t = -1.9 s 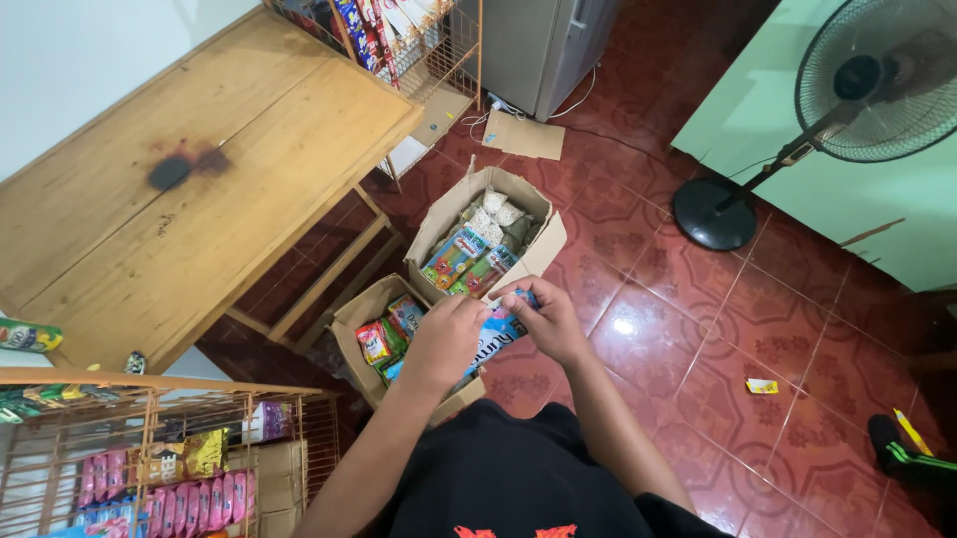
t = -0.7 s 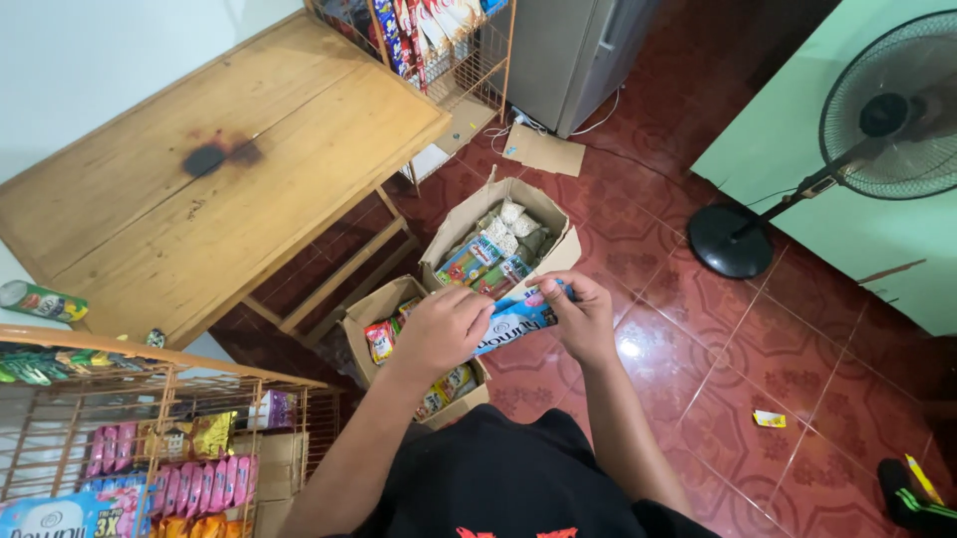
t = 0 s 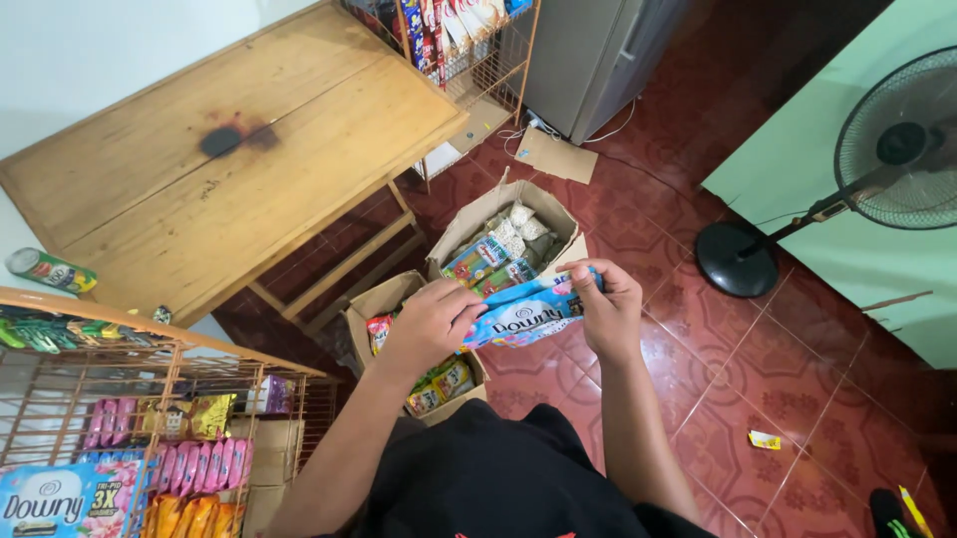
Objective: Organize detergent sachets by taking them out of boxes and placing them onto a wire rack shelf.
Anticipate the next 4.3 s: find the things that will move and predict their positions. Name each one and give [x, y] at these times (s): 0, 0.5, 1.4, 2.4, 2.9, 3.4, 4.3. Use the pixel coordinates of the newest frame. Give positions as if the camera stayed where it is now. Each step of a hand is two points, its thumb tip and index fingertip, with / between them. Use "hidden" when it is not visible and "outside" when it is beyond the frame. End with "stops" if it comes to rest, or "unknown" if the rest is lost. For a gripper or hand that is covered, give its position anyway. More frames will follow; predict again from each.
blue Downy sachet strip: [523, 314] [503, 304] [538, 298] [518, 287] [480, 294] [454, 290] [497, 323]
left hand: [482, 310]/[475, 307] [458, 300]/[450, 289] [477, 296]/[466, 283] [467, 282]/[471, 271] [435, 266]/[439, 267] [407, 262]/[406, 265] [511, 332]/[504, 293]
right hand: [578, 268]/[570, 269] [575, 255]/[565, 257] [607, 252]/[596, 253] [598, 236]/[584, 237] [547, 269]/[545, 255] [516, 266]/[513, 258] [521, 314]/[515, 275]

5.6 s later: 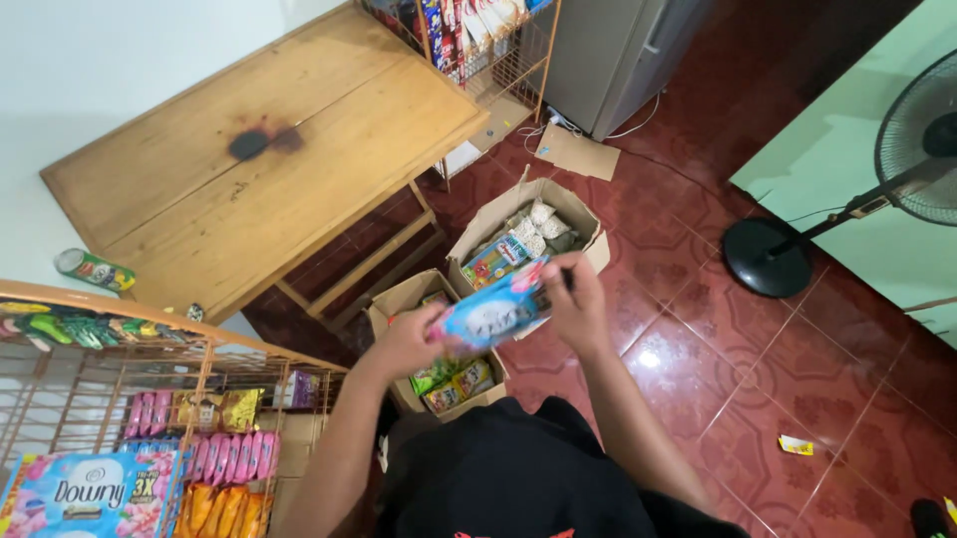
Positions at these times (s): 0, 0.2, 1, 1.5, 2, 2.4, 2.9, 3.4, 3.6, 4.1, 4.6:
blue Downy sachet strip: [493, 312] [489, 304] [495, 284] [466, 301] [502, 341] [465, 338] [485, 354] [486, 342] [488, 355] [479, 330] [498, 323]
left hand: [462, 345]/[453, 318] [433, 308]/[438, 293] [451, 288]/[438, 258] [469, 287]/[486, 249] [462, 310]/[446, 310] [464, 306]/[474, 309] [496, 325]/[498, 311] [483, 366]/[485, 331] [470, 380]/[480, 344] [418, 359]/[430, 320] [474, 316]/[476, 302]
right hand: [547, 270]/[549, 273] [561, 252]/[561, 256] [590, 248]/[594, 221] [501, 315]/[485, 278] [515, 312]/[502, 307] [510, 327]/[496, 289] [502, 338]/[495, 299] [552, 333]/[564, 262] [557, 340]/[520, 274] [522, 343]/[534, 305] [512, 344]/[515, 294]

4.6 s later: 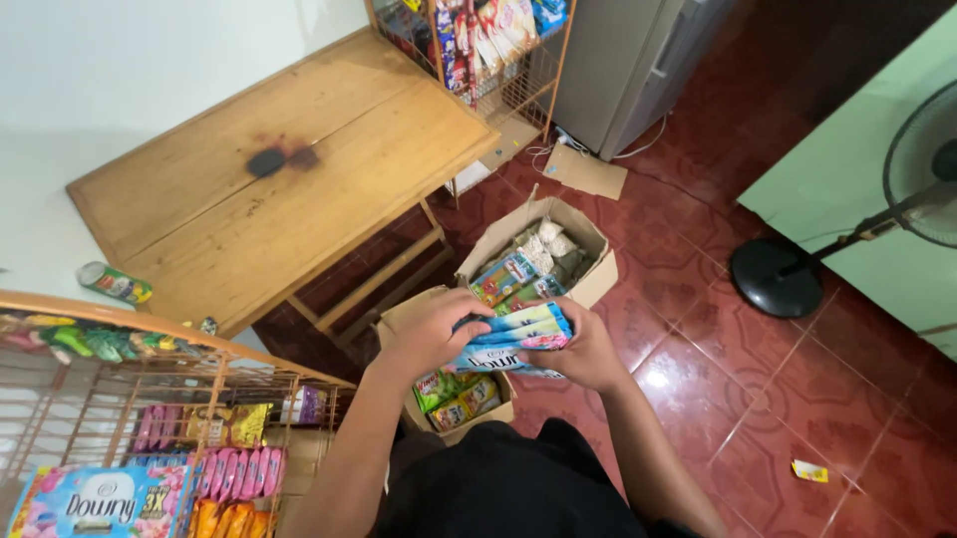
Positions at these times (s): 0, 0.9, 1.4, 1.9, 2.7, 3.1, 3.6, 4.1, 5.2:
blue Downy sachet strip: [508, 339] [523, 343] [520, 331] [527, 328] [509, 334] [517, 314] [511, 296] [519, 322] [502, 361]
left hand: [485, 332]/[487, 318] [510, 324]/[507, 307] [508, 317]/[509, 312] [528, 315]/[526, 305] [455, 329]/[462, 297] [478, 321]/[457, 286] [471, 303]/[437, 256] [522, 353]/[515, 285] [489, 365]/[511, 328]
right hand: [523, 359]/[525, 310] [522, 364]/[529, 327] [519, 356]/[531, 322] [518, 350]/[528, 313] [540, 342]/[548, 312] [550, 307]/[553, 290] [552, 284]/[546, 281] [521, 304]/[521, 304] [516, 301]/[533, 275]

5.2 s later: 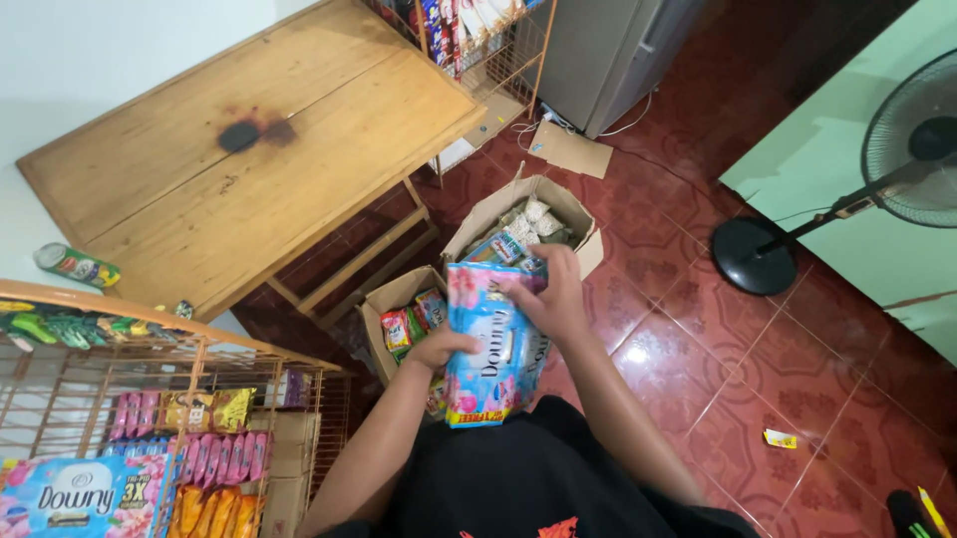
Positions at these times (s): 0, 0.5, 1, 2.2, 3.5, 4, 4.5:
blue Downy sachet strip: [492, 344] [476, 330] [468, 322] [457, 338] [439, 330] [442, 339] [430, 346]
left hand: [478, 348]/[501, 310] [446, 330]/[461, 300] [469, 287]/[470, 282] [455, 365]/[446, 358] [424, 340]/[423, 332] [428, 363]/[418, 359] [426, 372]/[422, 362]
right hand: [507, 284]/[525, 257] [509, 312]/[495, 287] [486, 303]/[469, 278] [460, 337]/[464, 328] [459, 346]/[457, 350] [450, 329]/[451, 317] [450, 362]/[460, 360]

